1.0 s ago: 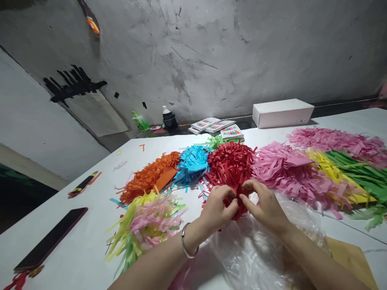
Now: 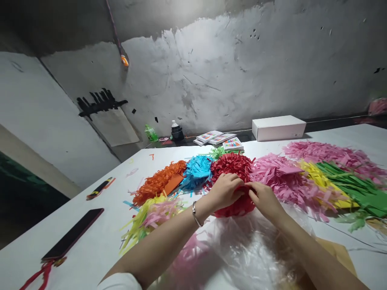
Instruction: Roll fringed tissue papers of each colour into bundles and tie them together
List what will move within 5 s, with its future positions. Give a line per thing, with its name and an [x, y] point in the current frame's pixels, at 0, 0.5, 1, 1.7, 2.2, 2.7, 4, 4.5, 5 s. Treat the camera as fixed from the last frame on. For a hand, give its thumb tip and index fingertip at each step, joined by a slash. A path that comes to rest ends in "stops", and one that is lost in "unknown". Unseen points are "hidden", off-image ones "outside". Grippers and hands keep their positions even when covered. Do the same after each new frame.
stack of folded red fringed tissue: [237, 201] [238, 200] [242, 194] [238, 193] [236, 180] [233, 167] [238, 171] stops
red fringed tissue sheet (tassel): hidden hidden hidden hidden [290, 173] [276, 175] hidden hidden [149, 243]
left hand: [240, 190]/[242, 187] [240, 189]/[240, 189] [229, 183]/[233, 185] [218, 171]/[219, 170] unknown
right hand: [251, 190]/[241, 187] [252, 190]/[243, 186] [256, 181]/[256, 180] [255, 182]/[257, 180] [330, 173]/[323, 160] [296, 169]/[289, 161] unknown

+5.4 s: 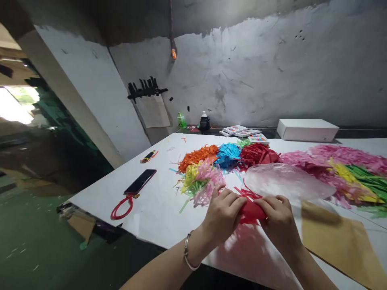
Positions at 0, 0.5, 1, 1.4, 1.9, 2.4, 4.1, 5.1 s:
red fringed tissue sheet (tassel): [251, 209] [276, 234] [285, 231] [313, 220] [259, 228] [263, 228] [263, 225] [265, 223]
left hand: [244, 210]/[250, 205] [274, 216]/[269, 218] [281, 220]/[288, 237] [280, 230]/[277, 226] [250, 245]/[254, 229] [248, 231]/[254, 232] [260, 244]/[267, 236] [264, 250]/[269, 242]
right hand: [261, 206]/[254, 202] [302, 225]/[290, 214] [305, 225]/[295, 213] [351, 235]/[335, 217] [272, 248]/[263, 237] [294, 265]/[281, 252] [337, 232]/[335, 214] [255, 243]/[249, 218]

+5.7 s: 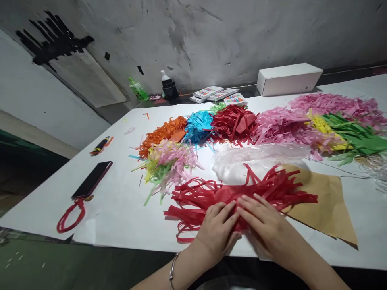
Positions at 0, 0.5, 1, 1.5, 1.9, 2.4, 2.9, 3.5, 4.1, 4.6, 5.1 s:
red fringed tissue sheet (tassel): [236, 200] [235, 199] [230, 198] [230, 198] [232, 205] [229, 203] [229, 203] [232, 205] [229, 203] [234, 208] [235, 207]
left hand: [240, 232]/[241, 213] [218, 203]/[222, 207] [220, 195]/[217, 201] [226, 206]/[229, 205] [222, 210]/[223, 214] [218, 203]/[215, 209] [225, 207]/[225, 210] [218, 203]/[217, 206] [227, 207]/[225, 208] [226, 207]/[224, 211] [223, 205]/[224, 208]
right hand: [255, 218]/[242, 206] [253, 200]/[250, 208] [243, 202]/[236, 201] [240, 209]/[233, 208] [247, 212]/[242, 215] [245, 204]/[238, 206] [237, 208]/[235, 214] [247, 200]/[249, 207] [238, 204]/[235, 211] [247, 208]/[242, 213] [246, 203]/[242, 206]

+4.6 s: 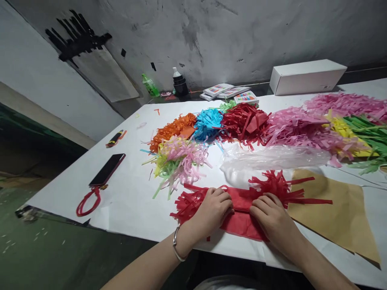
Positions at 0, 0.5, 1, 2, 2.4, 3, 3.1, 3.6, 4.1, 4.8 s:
red fringed tissue sheet (tassel): [241, 209] [242, 208] [239, 202] [268, 201] [262, 183] [260, 179] [259, 179] [276, 189] [269, 179] [266, 183]
clear plastic bag of ties: [269, 162] [269, 162] [269, 162] [269, 162] [269, 162] [269, 162] [269, 162] [269, 162] [269, 162] [274, 170]
left hand: [233, 207]/[231, 211] [230, 205]/[231, 207] [237, 206]/[234, 208] [267, 200]/[272, 198] [267, 184]/[259, 182] [264, 178]/[257, 179] [263, 179]/[256, 179] [258, 174]/[262, 159] [261, 182]/[267, 182] [280, 160]/[275, 146]
right hand: [255, 210]/[249, 215] [254, 205]/[250, 208] [247, 204]/[243, 212] [292, 217]/[269, 205] [271, 178]/[262, 177] [266, 183]/[261, 175] [264, 184]/[260, 175] [285, 201]/[281, 212] [270, 170]/[268, 178] [270, 177]/[266, 183]

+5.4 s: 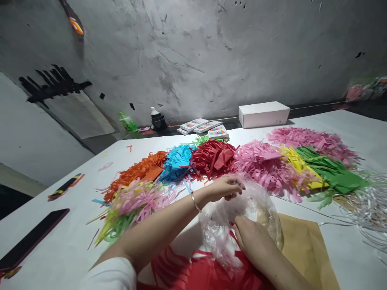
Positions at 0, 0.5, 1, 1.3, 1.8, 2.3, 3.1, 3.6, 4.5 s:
red fringed tissue sheet (tassel): [235, 235] [231, 242] [231, 237] [231, 234] [230, 236] [228, 236] [225, 239] [222, 243] [221, 244]
left hand: [243, 191]/[246, 191] [236, 203]/[243, 204] [240, 205]/[243, 205] [240, 207]/[245, 209] [235, 205]/[241, 205] [235, 208]/[239, 207] [221, 245]/[218, 240] [220, 250]/[218, 248] [220, 250]/[220, 249]
right hand: [238, 224]/[237, 231] [235, 241]/[232, 247] [236, 241]/[233, 247] [235, 241]/[232, 246] [235, 240]/[233, 247] [234, 235]/[233, 243] [227, 244]/[229, 260] [224, 250]/[221, 258] [223, 252]/[218, 260]

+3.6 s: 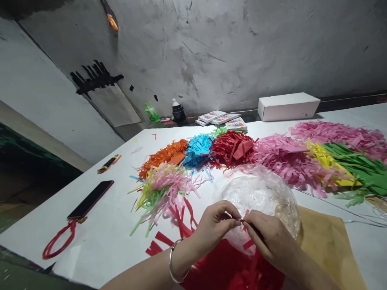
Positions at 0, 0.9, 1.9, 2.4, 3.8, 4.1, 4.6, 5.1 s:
red fringed tissue sheet (tassel): [242, 222] [240, 223] [242, 219] [178, 193] [167, 196] stops
red fringed tissue sheet: [224, 267] [224, 267] [224, 267] [205, 267] [218, 277] [226, 282] [213, 273] [214, 267]
left hand: [244, 224]/[241, 222] [242, 224]/[242, 223] [237, 219]/[241, 219] [145, 176]/[149, 175] outside outside outside/[203, 289] [192, 261]/[190, 276]
right hand: [247, 224]/[243, 231] [245, 226]/[240, 232] [242, 224]/[242, 231] [215, 288]/[215, 277] outside [242, 288]/[245, 262] outside [229, 263]/[229, 267]

